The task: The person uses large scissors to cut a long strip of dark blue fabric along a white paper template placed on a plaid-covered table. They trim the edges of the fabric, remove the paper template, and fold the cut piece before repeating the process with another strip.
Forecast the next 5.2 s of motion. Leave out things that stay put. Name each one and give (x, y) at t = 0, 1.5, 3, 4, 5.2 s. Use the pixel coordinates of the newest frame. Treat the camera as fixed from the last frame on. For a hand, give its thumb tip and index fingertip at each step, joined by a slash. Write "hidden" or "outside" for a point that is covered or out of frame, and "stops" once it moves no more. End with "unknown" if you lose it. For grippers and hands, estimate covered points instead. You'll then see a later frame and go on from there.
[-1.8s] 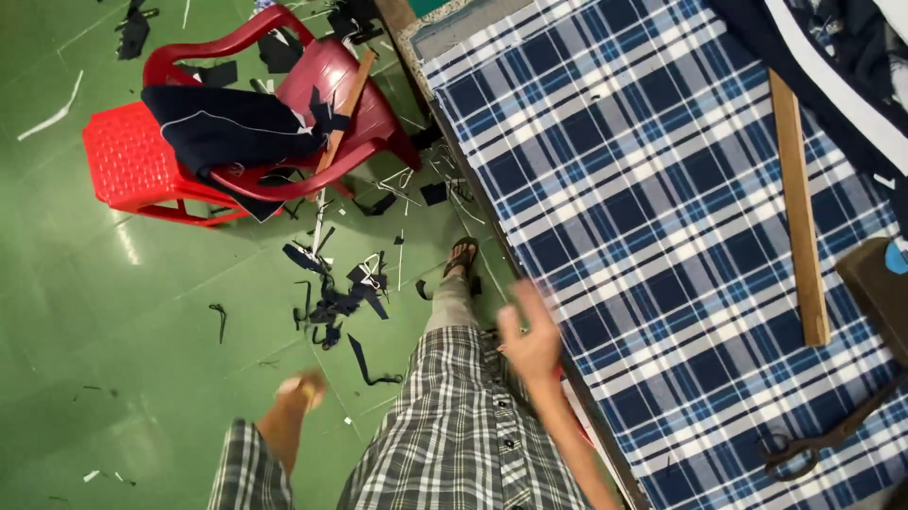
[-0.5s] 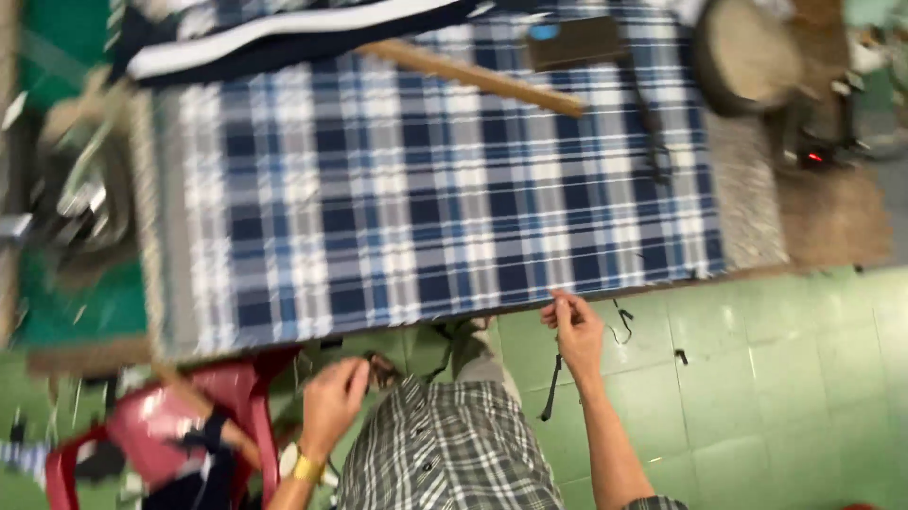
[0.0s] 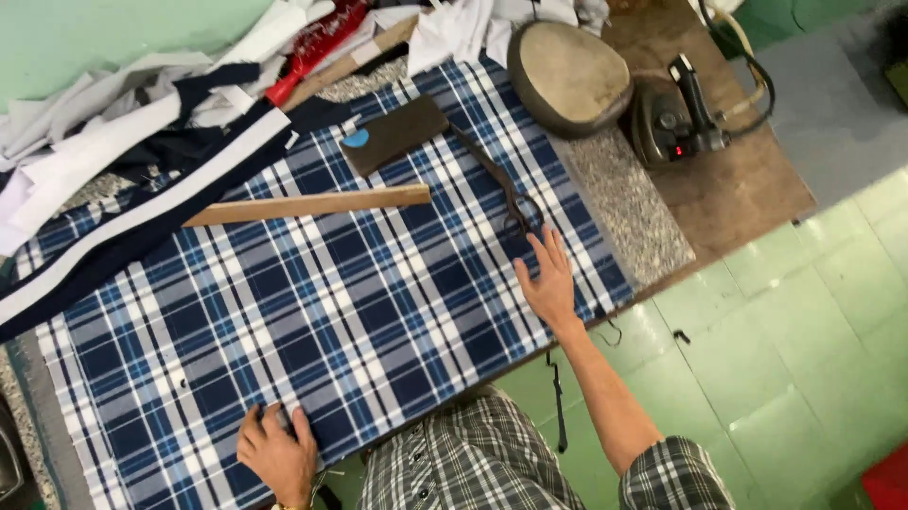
navy fabric strip with white template: (149, 213) (149, 213) (142, 241) (127, 240) (108, 222)
blue tailor's chalk: (356, 139) (246, 21) hidden hidden hidden
left hand: (296, 410)/(276, 407) (208, 253)/(195, 252) (208, 257)/(196, 256) (209, 258)/(196, 256) (135, 265)/(77, 229)
right hand: (515, 264)/(525, 237) (248, 28)/(274, 34) (273, 133)/(298, 125) (231, 197)/(206, 175) (221, 154)/(192, 144)

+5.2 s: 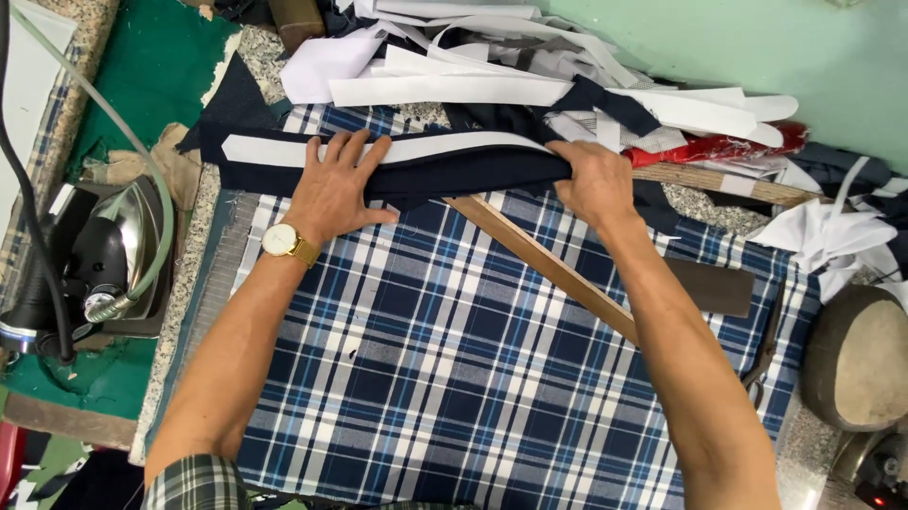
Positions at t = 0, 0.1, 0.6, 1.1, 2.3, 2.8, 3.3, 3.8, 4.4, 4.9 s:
navy fabric strip with white template: (418, 156) (423, 157) (509, 207) (465, 385) (471, 384) (481, 400) (487, 410) (487, 385) (474, 366) (502, 446)
narrow navy fabric scrap: hidden hidden hidden (375, 260) (375, 260) (463, 420) hidden hidden hidden hidden
left hand: (404, 213)/(384, 135) (392, 195)/(384, 129) (313, 215)/(345, 173) (359, 401)/(387, 379) (382, 344)/(361, 306) (446, 508)/(428, 509) (421, 466)/(411, 459) (401, 414)/(386, 364) (404, 398)/(398, 357) outside
right hand: (562, 176)/(548, 145) (574, 167)/(554, 137) (675, 224)/(659, 187) (591, 401)/(578, 375) (644, 385)/(645, 364) (461, 359)/(421, 362) (654, 396)/(638, 381) (677, 438)/(669, 434) (488, 446)/(455, 434) (518, 430)/(477, 412)

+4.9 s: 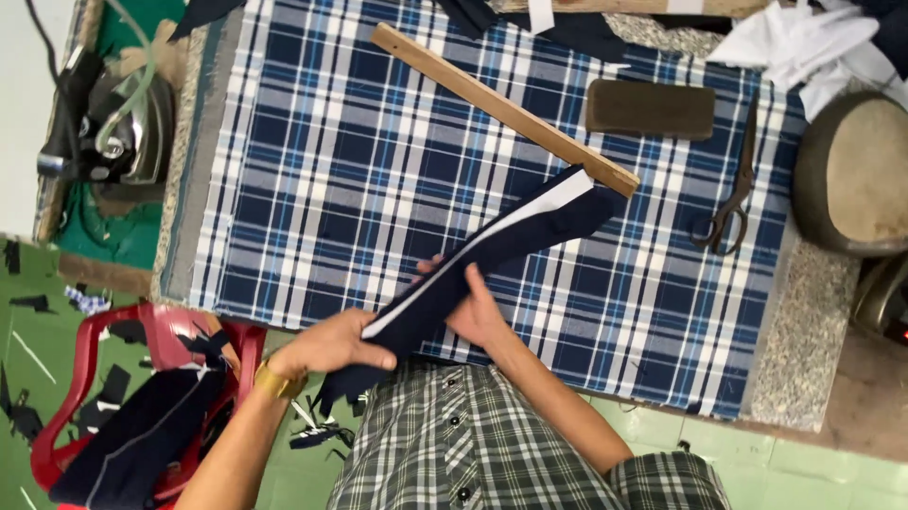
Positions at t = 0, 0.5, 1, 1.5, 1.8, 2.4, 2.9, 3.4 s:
navy fabric strip with white template: (454, 276) (448, 297) (480, 42) (480, 3) stops
large dark scissors: (741, 184) (741, 184) (741, 184) (741, 184) (741, 184) (741, 184) (741, 184) (747, 152)
left hand: (401, 372)/(382, 362) (364, 367)/(377, 346) (345, 38)/outside (440, 147)/(427, 125) (475, 194)/(442, 159) (482, 185)/(454, 155) (482, 185)/(451, 152) (481, 184)/(458, 153)
right hand: (469, 261)/(435, 256) (569, 242)/(559, 236) (686, 36)/(678, 46) (766, 283)/(809, 276) outside (902, 322)/outside (720, 195)/(753, 175) (743, 172)/(757, 144)

